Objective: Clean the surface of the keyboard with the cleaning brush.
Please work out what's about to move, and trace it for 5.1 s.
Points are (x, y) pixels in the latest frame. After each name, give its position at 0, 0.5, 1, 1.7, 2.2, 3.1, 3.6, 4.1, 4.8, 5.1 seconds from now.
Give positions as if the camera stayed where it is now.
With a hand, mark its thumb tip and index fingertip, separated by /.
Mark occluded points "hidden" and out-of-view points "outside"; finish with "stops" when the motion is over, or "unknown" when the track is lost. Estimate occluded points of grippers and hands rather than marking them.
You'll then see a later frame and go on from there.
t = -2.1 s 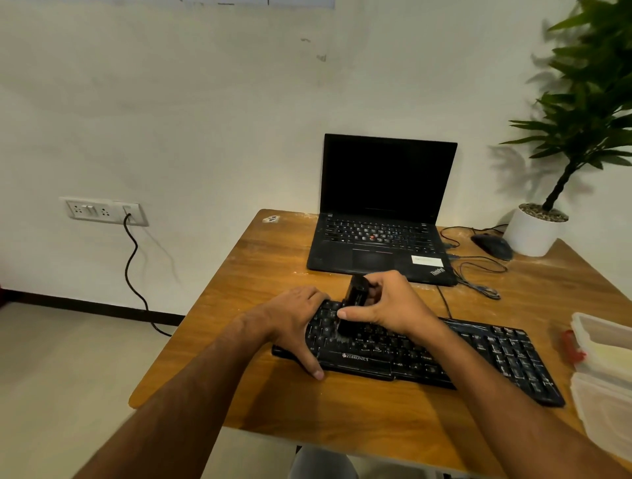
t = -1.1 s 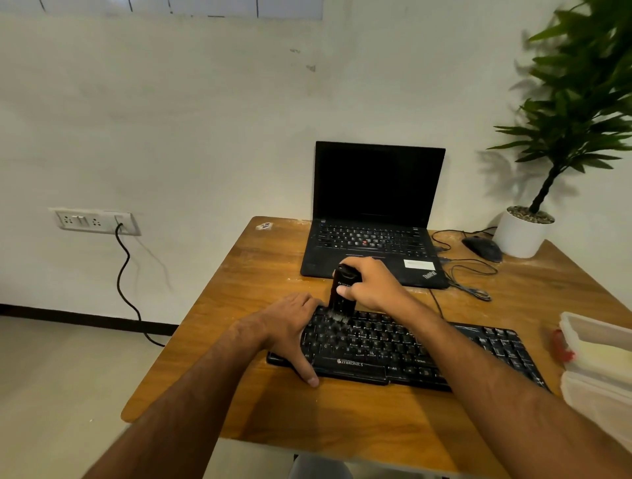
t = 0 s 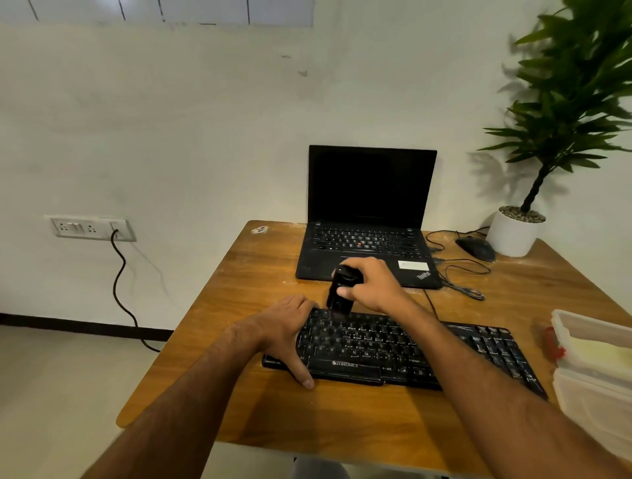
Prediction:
black cleaning brush: (343, 292) (387, 293) (384, 302) (377, 307) (371, 314) (373, 321) (372, 313) (343, 318) (356, 340) (326, 339)
right hand: (339, 293)/(336, 277) (386, 295)/(379, 279) (382, 308)/(373, 290) (373, 312)/(364, 298) (368, 319)/(359, 299) (371, 325)/(359, 304) (365, 317)/(356, 296) (338, 326)/(328, 305) (352, 347)/(341, 326) (320, 347)/(309, 327)

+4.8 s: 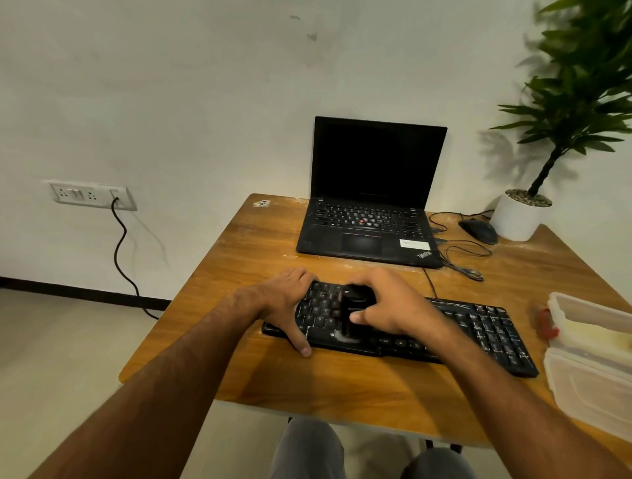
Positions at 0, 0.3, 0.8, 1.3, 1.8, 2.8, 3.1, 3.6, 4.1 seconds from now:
black cleaning brush: (354, 311) (325, 308) (343, 311) (384, 290) (394, 300) (409, 300) (362, 290) (393, 298) (417, 289)
left hand: (306, 348)/(320, 283) (306, 349)/(320, 287) (306, 348)/(320, 283) (339, 358)/(341, 287) (338, 354)/(342, 284) (337, 356)/(343, 282) (338, 356)/(342, 290) (337, 356)/(343, 283) (337, 357)/(343, 283)
right hand: (350, 317)/(341, 298) (319, 316)/(309, 296) (336, 322)/(325, 302) (380, 290)/(377, 273) (390, 309)/(377, 285) (405, 307)/(391, 280) (358, 295)/(354, 275) (390, 304)/(383, 281) (413, 296)/(406, 272)

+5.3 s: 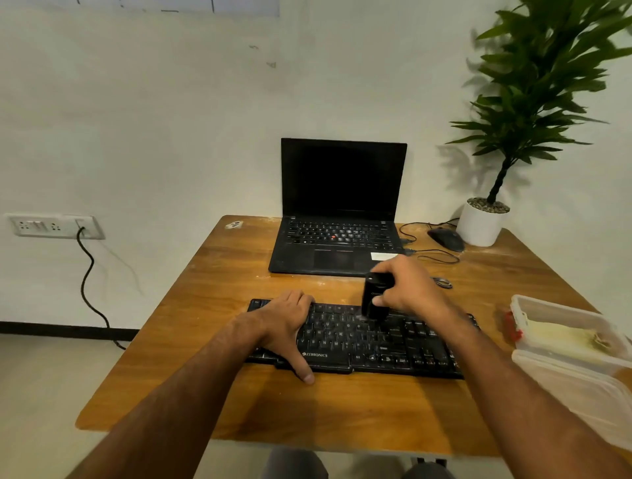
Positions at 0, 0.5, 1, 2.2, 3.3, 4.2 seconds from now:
black cleaning brush: (375, 296) (340, 294) (339, 287) (377, 301) (369, 326) (366, 327)
left hand: (311, 377)/(315, 301) (310, 377)/(316, 302) (311, 377)/(315, 301) (347, 376)/(349, 304) (346, 378)/(350, 312) (345, 379)/(350, 311)
right hand: (374, 303)/(368, 279) (336, 299)/(335, 280) (335, 289)/(335, 270) (368, 301)/(372, 285) (358, 328)/(359, 316) (358, 335)/(360, 323)

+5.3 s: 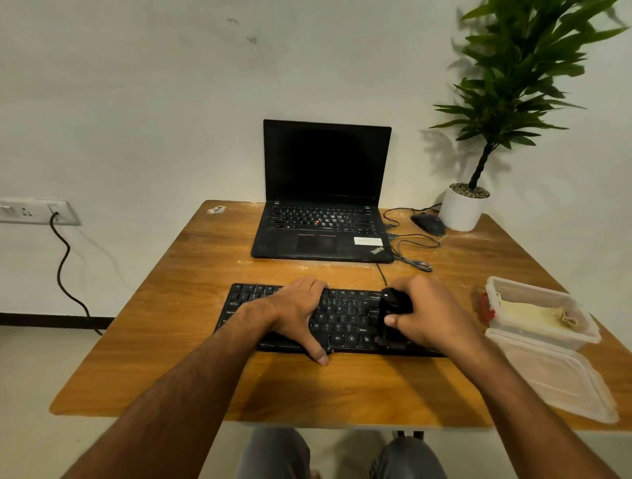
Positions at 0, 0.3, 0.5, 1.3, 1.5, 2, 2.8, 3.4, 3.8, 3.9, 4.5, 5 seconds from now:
black cleaning brush: (393, 316) (380, 318) (402, 309) (380, 286) (387, 306) (376, 300) (357, 293) (356, 296) (386, 262) (396, 261) (422, 273) (428, 273)
left hand: (325, 358)/(330, 288) (324, 359)/(330, 287) (326, 359)/(330, 287) (336, 360)/(338, 287) (337, 360)/(338, 289) (335, 360)/(338, 287) (336, 361)/(336, 291) (336, 360)/(337, 293) (337, 358)/(339, 288) (347, 358)/(349, 288) (353, 359)/(355, 291) (354, 358)/(355, 291)
right hand: (386, 316)/(381, 299) (372, 320)/(371, 305) (392, 301)/(399, 292) (372, 276)/(381, 280) (375, 297)/(387, 303) (367, 293)/(378, 301) (351, 281)/(364, 291) (349, 284)/(362, 295) (380, 255)/(389, 245) (388, 256)/(397, 244) (418, 267)/(424, 264) (425, 265)/(435, 266)

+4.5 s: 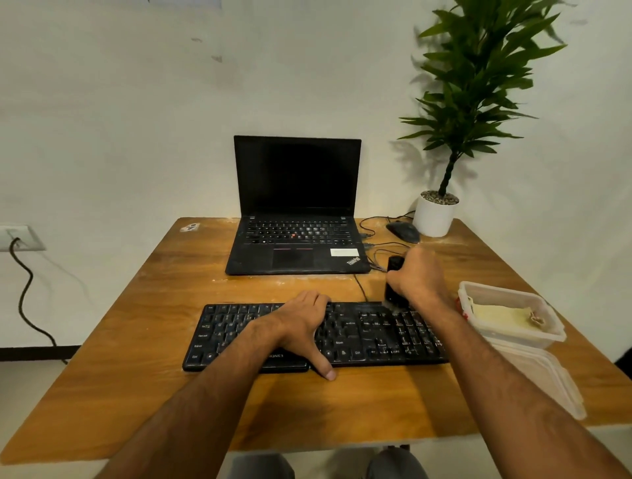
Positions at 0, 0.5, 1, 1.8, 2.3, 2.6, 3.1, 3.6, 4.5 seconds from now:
black cleaning brush: (395, 282) (401, 282) (366, 286) (407, 292) (393, 292) (388, 309) (383, 304) (383, 289) (395, 300)
right hand: (391, 276)/(397, 273) (397, 274)/(406, 275) (361, 284)/(367, 273) (396, 282)/(409, 279) (386, 282)/(395, 274) (378, 305)/(392, 299) (373, 293)/(382, 289) (375, 297)/(370, 274) (389, 306)/(383, 285)

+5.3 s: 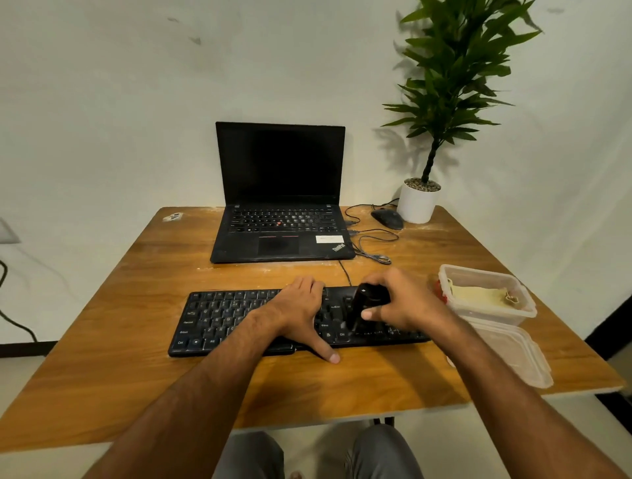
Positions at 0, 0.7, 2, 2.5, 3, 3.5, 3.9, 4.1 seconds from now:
black cleaning brush: (366, 307) (375, 294) (348, 293) (335, 300) (340, 301) (370, 317) (360, 324) (351, 322)
right hand: (360, 314)/(354, 295) (368, 290)/(372, 271) (339, 292)/(337, 261) (328, 305)/(317, 266) (334, 308)/(325, 274) (361, 322)/(356, 289) (350, 317)/(358, 305) (343, 312)/(353, 302)

